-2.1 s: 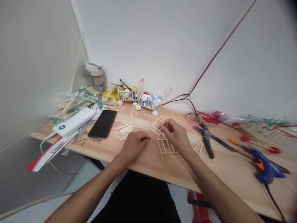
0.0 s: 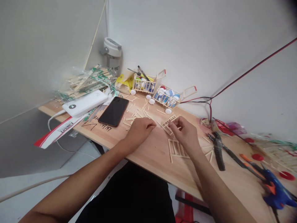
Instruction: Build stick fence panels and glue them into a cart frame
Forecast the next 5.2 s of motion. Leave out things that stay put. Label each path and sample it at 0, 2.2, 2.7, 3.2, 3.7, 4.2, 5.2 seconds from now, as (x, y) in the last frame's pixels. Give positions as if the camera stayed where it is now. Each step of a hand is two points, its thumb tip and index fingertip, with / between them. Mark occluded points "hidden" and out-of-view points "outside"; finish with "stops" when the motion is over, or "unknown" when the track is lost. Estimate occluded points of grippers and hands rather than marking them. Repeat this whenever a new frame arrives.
blue hot glue gun: (276, 191) hidden outside outside (266, 166) (265, 165) (263, 163)
short wooden stick: hidden (199, 138) (202, 147) (199, 137) (202, 138) stops
left hand: (153, 127)/(158, 129) (199, 144)/(198, 147) (203, 153)/(200, 156) (198, 144)/(197, 146) (198, 142)/(198, 144) stops

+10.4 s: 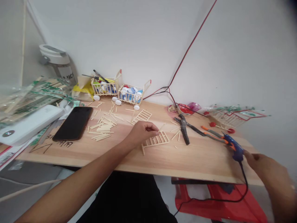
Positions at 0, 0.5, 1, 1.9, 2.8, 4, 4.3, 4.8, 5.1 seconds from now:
short wooden stick: (161, 129) (156, 137) (153, 130) (153, 117) (147, 119) stops
left hand: (161, 134)/(159, 133) (162, 141)/(158, 141) (154, 138)/(156, 135) (138, 144)/(141, 147) stops
right hand: (242, 149)/(251, 157) (160, 145)/(157, 142) (157, 134)/(157, 137) (149, 119)/(149, 120) (145, 122)/(145, 122) stops

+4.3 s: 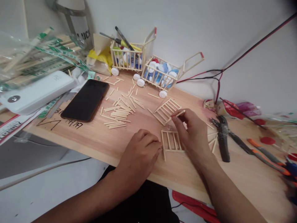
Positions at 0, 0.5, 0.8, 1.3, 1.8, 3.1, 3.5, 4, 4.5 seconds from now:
left hand: (161, 148)/(161, 153) (161, 148)/(162, 153) (161, 148)/(163, 153) (161, 149)/(163, 152) (161, 147)/(164, 149) (156, 127)/(156, 126) stops

